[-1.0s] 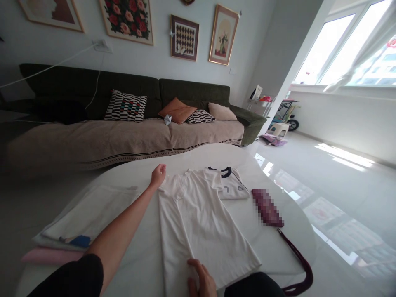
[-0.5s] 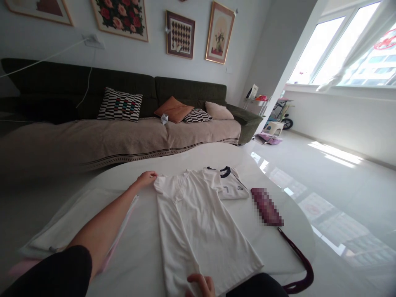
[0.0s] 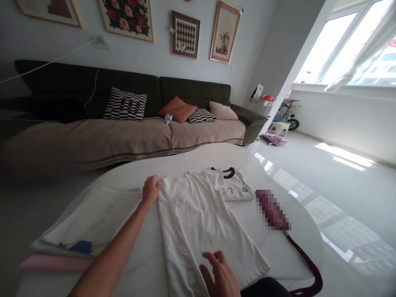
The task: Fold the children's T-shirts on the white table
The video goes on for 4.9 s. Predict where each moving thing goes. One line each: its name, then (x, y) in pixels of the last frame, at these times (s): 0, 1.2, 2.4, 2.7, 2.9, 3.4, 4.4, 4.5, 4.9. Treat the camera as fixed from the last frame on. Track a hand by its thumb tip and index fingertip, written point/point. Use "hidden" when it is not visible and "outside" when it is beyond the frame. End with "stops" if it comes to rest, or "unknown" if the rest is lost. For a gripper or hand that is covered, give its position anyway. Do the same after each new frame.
white T-shirt with pink rainbow print: (204, 229) (201, 227) (197, 236) (195, 239) (194, 241) (194, 248) (188, 285) (186, 276) (186, 249)
left hand: (158, 184)/(159, 178) (174, 217)/(174, 203) (175, 217)/(174, 204) (175, 217)/(175, 204) (175, 218)/(175, 205) (183, 244)/(181, 224) outside (170, 258)/(172, 250) (170, 214)/(170, 212)

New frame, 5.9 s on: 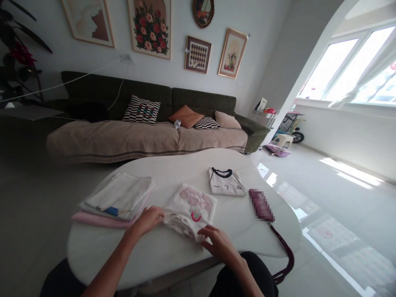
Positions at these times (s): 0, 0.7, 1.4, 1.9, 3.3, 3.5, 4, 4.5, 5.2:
white T-shirt with pink rainbow print: (190, 212) (190, 216) (178, 229) (180, 218) (231, 177) (228, 181) (228, 184) stops
white T-shirt with blue cartoon print: (120, 196) (120, 196) (120, 196) (120, 196) (120, 196) (120, 196) (120, 194) (192, 223) (212, 252)
left hand: (161, 217)/(166, 217) (186, 214)/(187, 209) (170, 212)/(166, 200) (165, 227)/(163, 226) (213, 189)/(211, 182) (176, 194)/(177, 188) (131, 196)/(131, 200) (194, 295)/(202, 286) (176, 294)/(187, 259)
right hand: (204, 239)/(199, 236) (202, 231)/(201, 222) (188, 231)/(188, 217) (198, 218)/(198, 217) (223, 192)/(224, 184) (222, 193)/(222, 186) (212, 227)/(212, 218) (194, 218)/(192, 211) (240, 244)/(235, 226)

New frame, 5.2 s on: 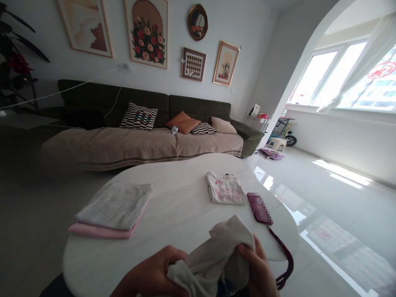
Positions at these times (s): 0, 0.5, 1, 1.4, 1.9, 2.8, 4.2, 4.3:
white T-shirt with blue cartoon print: (213, 257) (206, 278) (214, 260) (187, 165) (185, 217) (189, 223) (194, 226) (197, 226)
left hand: outside/(190, 265) outside/(165, 280) (136, 239)/(138, 226) (145, 159)/(145, 152) (142, 256)/(154, 249) (165, 187)/(163, 185) (165, 176)/(165, 180) (171, 176)/(171, 178)
right hand: (240, 247)/(235, 230) (252, 276)/(242, 264) (269, 212)/(258, 196) (236, 160)/(231, 155) (235, 245)/(225, 242) (132, 288)/(152, 248) (175, 256)/(175, 255) (177, 255)/(178, 255)

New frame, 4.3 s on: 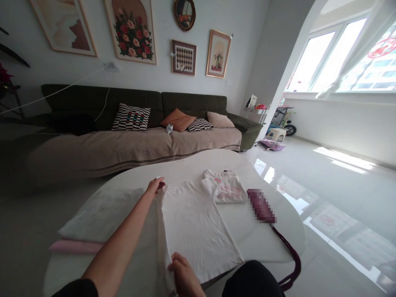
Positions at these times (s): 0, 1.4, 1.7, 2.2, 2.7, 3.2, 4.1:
white T-shirt with blue cartoon print: (195, 229) (198, 228) (193, 230) (184, 234) (183, 236) (182, 235) (182, 229)
left hand: (163, 178)/(164, 181) (178, 207)/(176, 197) unknown
right hand: (171, 267)/(173, 267) (217, 186)/(220, 185) unknown

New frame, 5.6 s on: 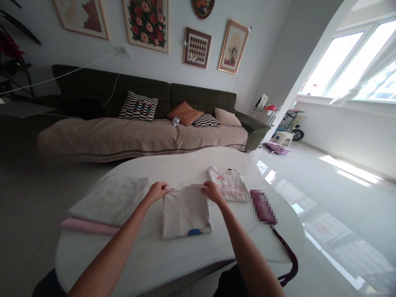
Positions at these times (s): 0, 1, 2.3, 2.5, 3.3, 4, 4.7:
white T-shirt with blue cartoon print: (186, 212) (188, 219) (232, 179) (231, 180) (230, 188) stops
light grey T-shirt: (110, 200) (110, 200) (110, 200) (110, 200) (134, 211) (203, 244) (199, 164)
left hand: (168, 192)/(167, 191) (189, 206)/(190, 200) (212, 176)/(209, 174) (211, 180)/(207, 176) unknown
right hand: (203, 189)/(204, 187) (192, 246)/(187, 236) (245, 178)/(245, 175) (238, 178)/(241, 171) (211, 188)/(210, 180) (205, 183)/(199, 183) (270, 110)/(266, 110)

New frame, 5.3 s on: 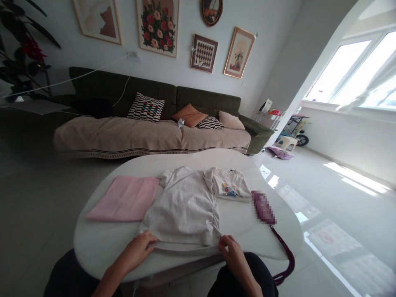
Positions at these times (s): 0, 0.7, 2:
left hand: (151, 246)/(158, 244) (143, 236)/(146, 235) (146, 239)/(144, 235)
right hand: (222, 240)/(220, 244) (212, 241)/(209, 240) (223, 237)/(222, 236)

